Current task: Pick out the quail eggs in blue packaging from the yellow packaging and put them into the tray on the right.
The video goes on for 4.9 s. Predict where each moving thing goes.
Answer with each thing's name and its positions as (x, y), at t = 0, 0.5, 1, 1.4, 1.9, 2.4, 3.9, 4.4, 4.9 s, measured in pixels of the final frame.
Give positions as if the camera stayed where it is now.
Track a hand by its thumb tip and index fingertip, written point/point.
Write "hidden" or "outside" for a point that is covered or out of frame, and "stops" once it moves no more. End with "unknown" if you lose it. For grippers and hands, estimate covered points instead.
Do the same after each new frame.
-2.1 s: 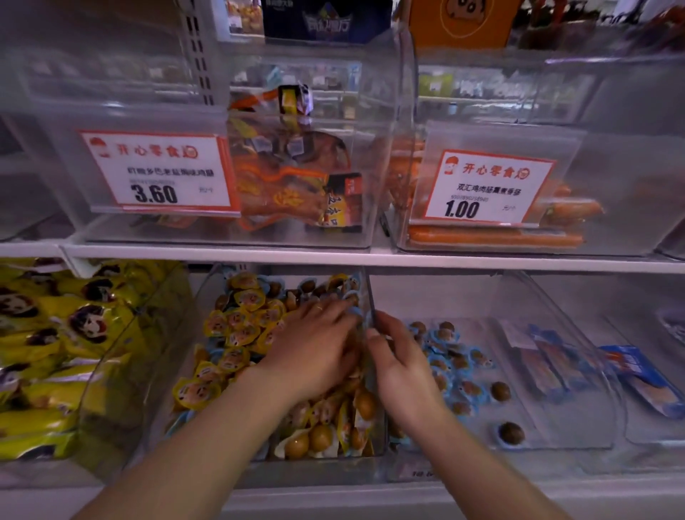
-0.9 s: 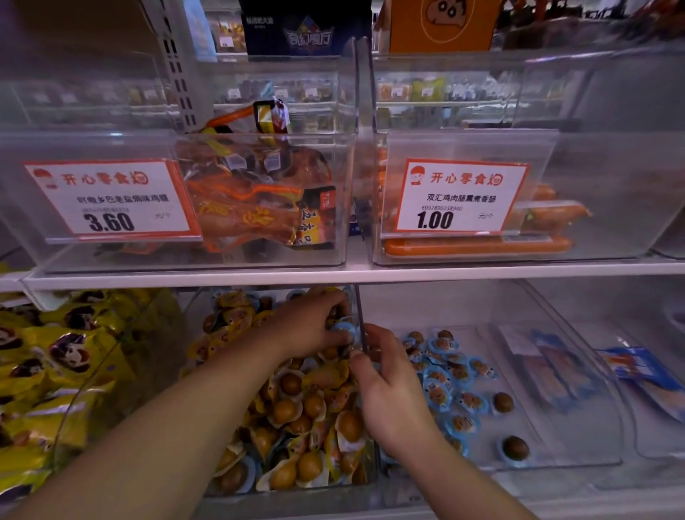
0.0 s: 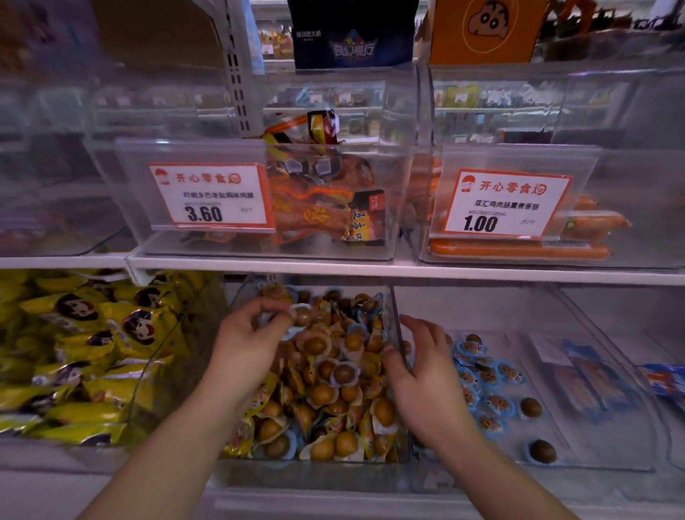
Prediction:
blue-wrapped quail egg: (301, 316) (267, 361) (242, 356) (237, 357) (402, 380) hidden hidden hidden hidden
blue-wrapped quail egg: hidden (343, 373) (345, 344) (347, 322) (409, 344) hidden hidden hidden hidden
blue-wrapped quail egg: hidden hidden hidden hidden hidden hidden (271, 387) (284, 364) hidden
left hand: (286, 310)/(290, 310) (268, 340)/(281, 336) (248, 351)/(259, 337) (247, 348)/(255, 334) (406, 413)/(389, 330) (308, 375)/(325, 359) (247, 425)/(234, 418) (208, 372)/(214, 376) (216, 371)/(220, 376)
right hand: (390, 347)/(397, 315) (344, 379)/(339, 364) (336, 354)/(339, 330) (334, 321)/(339, 317) (393, 345)/(374, 339) (507, 358)/(495, 353) (277, 390)/(255, 365) (282, 387)/(280, 354) (255, 475)/(268, 437)

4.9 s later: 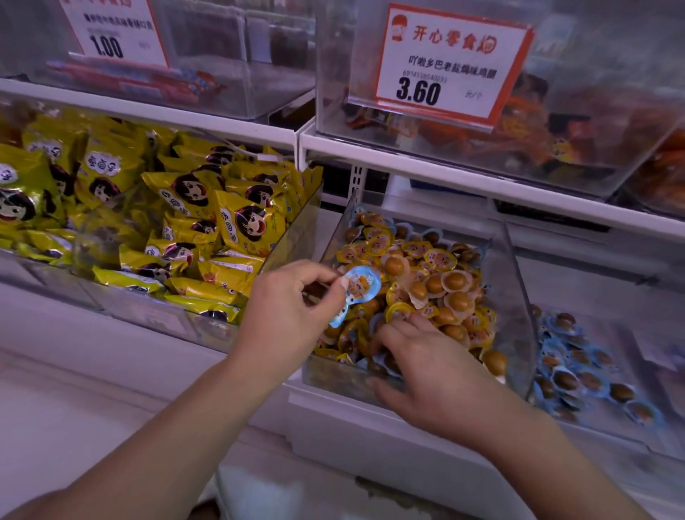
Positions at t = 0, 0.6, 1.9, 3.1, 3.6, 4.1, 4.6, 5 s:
blue-wrapped quail egg: (359, 286) (363, 286) (495, 290) hidden hidden hidden hidden hidden
blue-wrapped quail egg: hidden hidden hidden hidden hidden (374, 283) (371, 289) (332, 255)
blue-wrapped quail egg: hidden hidden hidden hidden hidden hidden (412, 283) (344, 279)
left hand: (341, 279)/(344, 285) (345, 279)/(348, 285) (491, 305)/(495, 288) (343, 359)/(344, 346) (370, 355)/(357, 324) (370, 282)/(370, 273) (370, 255)/(379, 269) (350, 250)/(356, 240)
right hand: (364, 384)/(372, 354) (372, 385)/(368, 364) (490, 289)/(471, 276) (382, 345)/(359, 331) (378, 361)/(376, 318) (388, 326)/(395, 312) (420, 289)/(424, 308) (395, 328)/(383, 304)

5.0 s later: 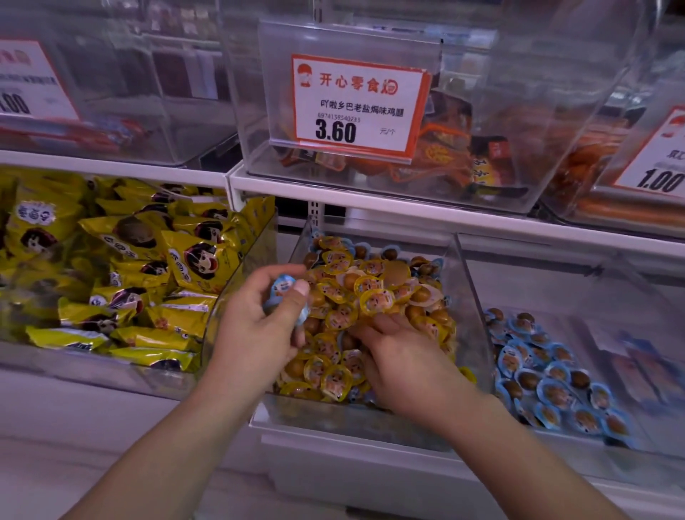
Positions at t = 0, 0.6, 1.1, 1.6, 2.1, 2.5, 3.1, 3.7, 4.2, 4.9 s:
blue-wrapped quail egg: (285, 289) (293, 296) (325, 312) (364, 298) (459, 309) (535, 317) hidden hidden hidden hidden
blue-wrapped quail egg: (299, 312) (285, 316) (340, 314) (392, 313) (473, 318) (537, 323) hidden hidden hidden hidden
left hand: (303, 282)/(307, 271) (313, 294)/(317, 280) (347, 316)/(344, 295) (399, 311)/(389, 281) (466, 322)/(459, 276) (467, 325)/(467, 282) (358, 344)/(361, 333) (345, 349)/(359, 328) (384, 364)/(377, 332) (343, 378)/(346, 347)
right hand: (360, 353)/(347, 329) (338, 363)/(343, 334) (367, 317)/(370, 303) (400, 294)/(389, 288) (460, 276)/(419, 282) (537, 271)/(521, 283) (432, 327)/(408, 321) (417, 354)/(397, 331) (418, 348)/(382, 333) (404, 359)/(381, 354)

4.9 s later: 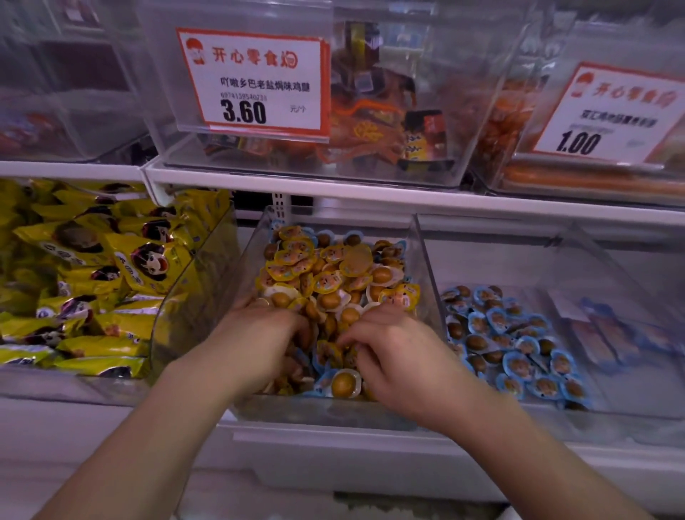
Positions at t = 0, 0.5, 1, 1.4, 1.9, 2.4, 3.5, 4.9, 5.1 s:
blue-wrapped quail egg: hidden (308, 319) (297, 289) (302, 291) (300, 285) (293, 285) (290, 262) hidden hidden
blue-wrapped quail egg: hidden hidden (322, 375) (317, 355) (366, 266) (340, 332) (330, 289) hidden hidden
left hand: (305, 369)/(307, 338) (315, 316)/(299, 313) (296, 283)/(285, 289) (296, 285)/(288, 293) (290, 282)/(285, 288) (279, 284)/(280, 289) (282, 261)/(286, 234) (318, 354)/(319, 344) (300, 349)/(315, 346)
right hand: (358, 345)/(337, 341) (318, 368)/(316, 346) (317, 393)/(301, 367) (288, 391)/(305, 372) (344, 292)/(340, 283) (310, 337)/(297, 304) (336, 283)/(324, 280) (361, 332)/(337, 329) (364, 377)/(339, 371)

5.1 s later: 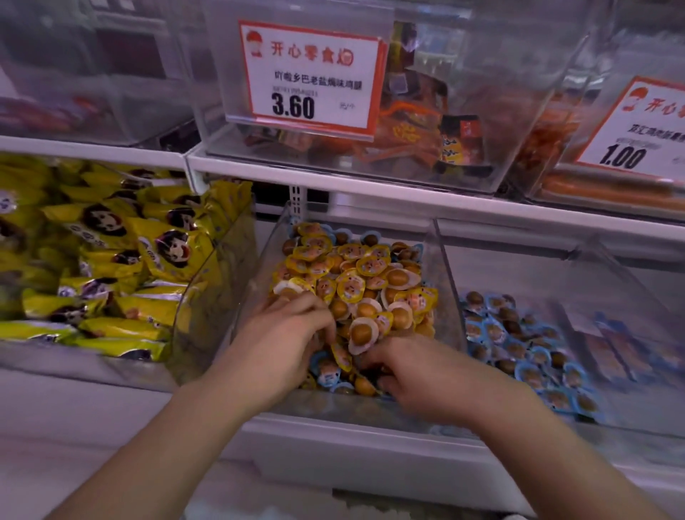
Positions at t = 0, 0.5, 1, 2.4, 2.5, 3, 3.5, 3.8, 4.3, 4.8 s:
blue-wrapped quail egg: (327, 372) (327, 365) (316, 302) hidden hidden hidden hidden hidden hidden hidden
small bunch of blue-wrapped quail eggs: hidden (385, 379) (365, 336) hidden hidden hidden hidden hidden hidden hidden
left hand: (317, 344)/(333, 341) (340, 381)/(336, 346) (339, 297)/(323, 285) (267, 288)/(294, 272) (255, 292)/(282, 276) (237, 307)/(258, 283) (282, 330)/(292, 316) (313, 339)/(311, 302) (326, 341)/(318, 293) (333, 346)/(347, 318)
right hand: (380, 376)/(354, 369) (393, 385)/(371, 381) (365, 333)/(354, 322) (488, 269)/(461, 260) (405, 283)/(375, 275) (284, 348)/(274, 303) (336, 297)/(319, 290) (356, 299)/(341, 283) (366, 306)/(350, 301) (378, 299)/(358, 296)

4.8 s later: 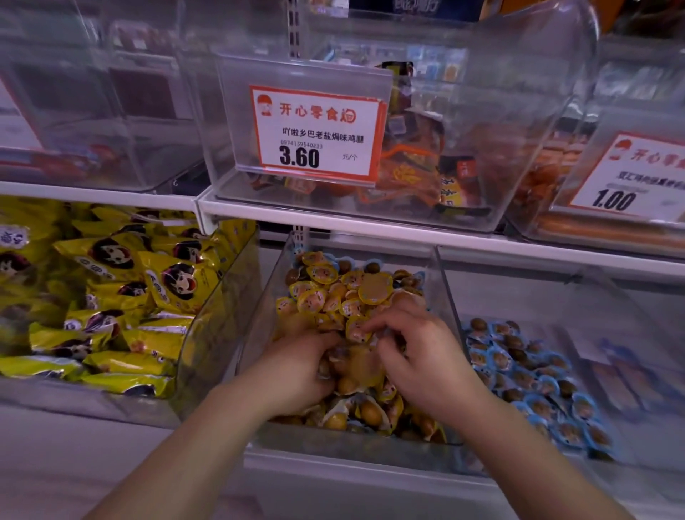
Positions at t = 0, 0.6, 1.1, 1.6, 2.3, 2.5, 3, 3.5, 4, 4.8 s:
handful of blue-wrapped quail eggs: hidden (357, 328) (350, 326) (360, 324) (534, 328) (533, 332) hidden hidden hidden hidden
blue-wrapped quail egg: hidden hidden hidden hidden (341, 310) (341, 310) (328, 323) (320, 337) (212, 297) (201, 301)
left hand: (337, 378)/(350, 348) (345, 302)/(355, 301) (346, 306)/(360, 306) (361, 289)/(373, 287) (532, 334)/(488, 272) (434, 310)/(444, 294) (327, 337)/(328, 316) (333, 340)/(330, 330) (238, 289)/(229, 276) (226, 293)/(237, 285)
right hand: (382, 332)/(361, 329) (385, 307)/(363, 310) (364, 316)/(351, 306) (385, 309)/(347, 310) (526, 290)/(528, 298) (557, 296)/(546, 303) (477, 287)/(459, 279) (330, 273)/(333, 270) (286, 295)/(303, 271) (291, 324)/(289, 302)

